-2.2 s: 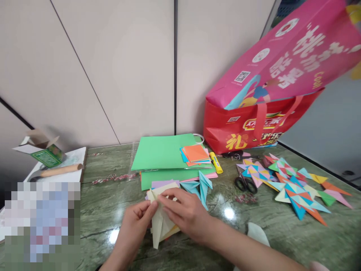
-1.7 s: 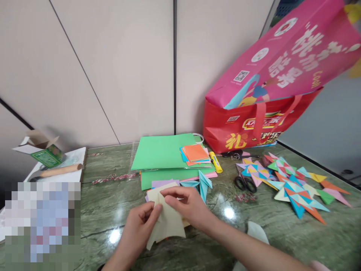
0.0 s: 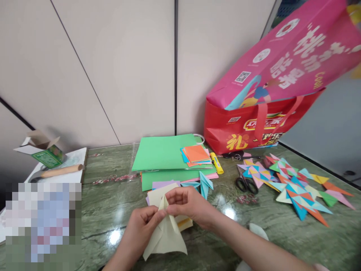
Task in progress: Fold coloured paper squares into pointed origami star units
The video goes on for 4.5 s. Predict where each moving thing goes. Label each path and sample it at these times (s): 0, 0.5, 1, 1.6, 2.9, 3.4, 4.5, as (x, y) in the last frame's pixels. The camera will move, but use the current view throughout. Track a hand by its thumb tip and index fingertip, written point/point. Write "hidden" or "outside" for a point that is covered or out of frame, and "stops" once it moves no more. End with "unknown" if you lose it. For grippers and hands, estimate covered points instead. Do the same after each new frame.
left hand: (170, 210)/(159, 230) (171, 213)/(159, 231) (174, 218)/(167, 231) (170, 211)/(168, 233) (174, 216)/(165, 231) (177, 220)/(164, 236) (178, 221)/(165, 237)
right hand: (165, 214)/(166, 201) (164, 211)/(161, 204) (167, 209)/(160, 204) (166, 211)/(162, 207) (169, 213)/(159, 207) (165, 210)/(166, 198) (165, 200)/(168, 204)

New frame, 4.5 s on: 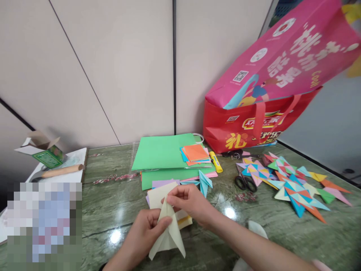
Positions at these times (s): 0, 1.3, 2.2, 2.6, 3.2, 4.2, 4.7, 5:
pale yellow folded origami paper: (168, 231) (167, 225) (165, 224) (164, 224) (170, 234) (154, 218) (158, 222) (161, 220)
left hand: (177, 218)/(165, 234) (173, 211)/(171, 224) (169, 207)/(169, 217) (169, 208)/(165, 224) (168, 209)/(156, 238) (147, 191)/(141, 223) (154, 197)/(148, 231) (161, 200)/(155, 226)
right hand: (165, 198)/(167, 202) (165, 204)/(166, 207) (165, 212)/(164, 202) (162, 209)/(167, 208) (165, 219)/(168, 218) (173, 209)/(174, 211) (166, 200)/(169, 203) (166, 212)/(168, 206)

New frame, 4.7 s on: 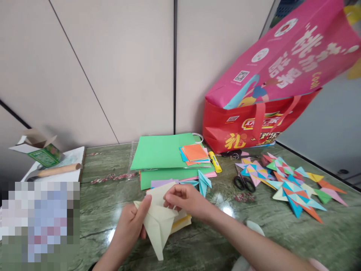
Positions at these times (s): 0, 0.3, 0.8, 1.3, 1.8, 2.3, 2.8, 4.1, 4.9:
pale yellow folded origami paper: (157, 223) (160, 221) (164, 220) (164, 222) (162, 209) (163, 211) (162, 218) (160, 213) (160, 212)
left hand: (153, 197)/(147, 231) (160, 200)/(154, 227) (164, 207)/(155, 223) (168, 211)/(162, 218) (157, 208)/(161, 198) (160, 209)/(164, 196) (160, 204)/(164, 196) (158, 205)/(153, 202) (160, 207)/(157, 207)
right hand: (165, 200)/(168, 203) (165, 212)/(167, 206) (163, 201)/(162, 194) (163, 206)/(165, 199) (164, 203)/(169, 200) (164, 197)/(170, 201) (162, 202)/(169, 202) (161, 210)/(159, 209) (162, 212)/(158, 211)

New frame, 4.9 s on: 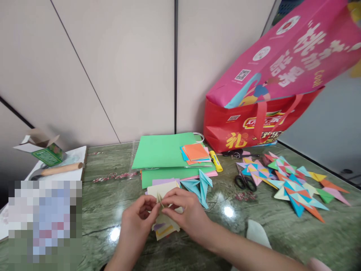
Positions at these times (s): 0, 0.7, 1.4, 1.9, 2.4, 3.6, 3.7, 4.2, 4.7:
pale yellow folded origami paper: (161, 210) (161, 211) (160, 214) (162, 216) (165, 219) (168, 222) (168, 222) (168, 227) (168, 230)
left hand: (161, 205)/(159, 206) (159, 204)/(158, 202) (160, 203)/(160, 203) (162, 205)/(160, 199) (172, 211)/(175, 210) (168, 215)/(174, 214) (169, 213)/(175, 214) (171, 216)/(174, 218) (172, 213)/(162, 232)
right hand: (163, 211)/(159, 209) (164, 208)/(161, 209) (165, 204)/(165, 204) (164, 203)/(166, 203) (165, 203)/(165, 201) (167, 203)/(167, 207) (167, 203)/(167, 207) (166, 207)/(165, 203) (165, 204)/(168, 204)

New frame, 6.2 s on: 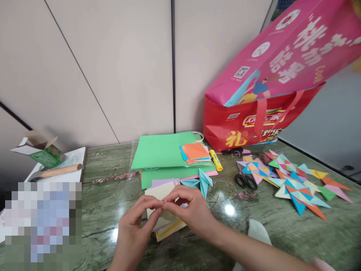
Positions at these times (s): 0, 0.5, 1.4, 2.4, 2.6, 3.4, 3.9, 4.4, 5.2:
pale yellow folded origami paper: (164, 214) (164, 214) (168, 224) (160, 219) (161, 219) (160, 216) (160, 210) (161, 208) (164, 208)
left hand: (161, 210)/(164, 208) (162, 209)/(163, 210) (165, 205)/(165, 217) (167, 209)/(170, 211) (168, 211)/(170, 214) (173, 215)/(174, 213) (174, 216)/(173, 212) (172, 213)/(175, 213) (178, 217)/(176, 223)
right hand: (162, 205)/(162, 207) (162, 205)/(164, 210) (165, 207)/(162, 201) (170, 208)/(163, 208) (169, 215)/(166, 211) (165, 215)/(171, 206) (166, 209)/(169, 196) (167, 215)/(175, 203) (162, 215)/(169, 210)

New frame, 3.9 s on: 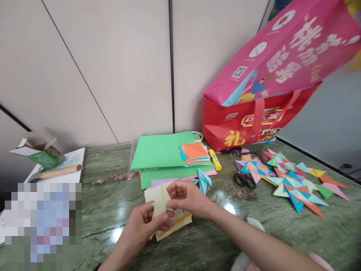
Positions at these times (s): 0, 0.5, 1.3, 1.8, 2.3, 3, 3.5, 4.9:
pale yellow folded origami paper: (160, 209) (161, 208) (163, 208) (169, 209) (162, 206) (161, 198) (161, 195) (161, 215)
left hand: (173, 215)/(172, 212) (171, 212)/(174, 212) (177, 217)/(175, 223) (184, 225)/(183, 238) (176, 217)/(177, 225) (170, 211)/(174, 209) (167, 207)/(169, 202) (163, 201)/(165, 213)
right hand: (165, 208)/(169, 196) (166, 214)/(174, 203) (161, 215)/(168, 210) (159, 210)/(168, 214) (160, 208)/(170, 207) (167, 199)/(170, 197) (168, 188)/(169, 187) (167, 208)/(162, 203)

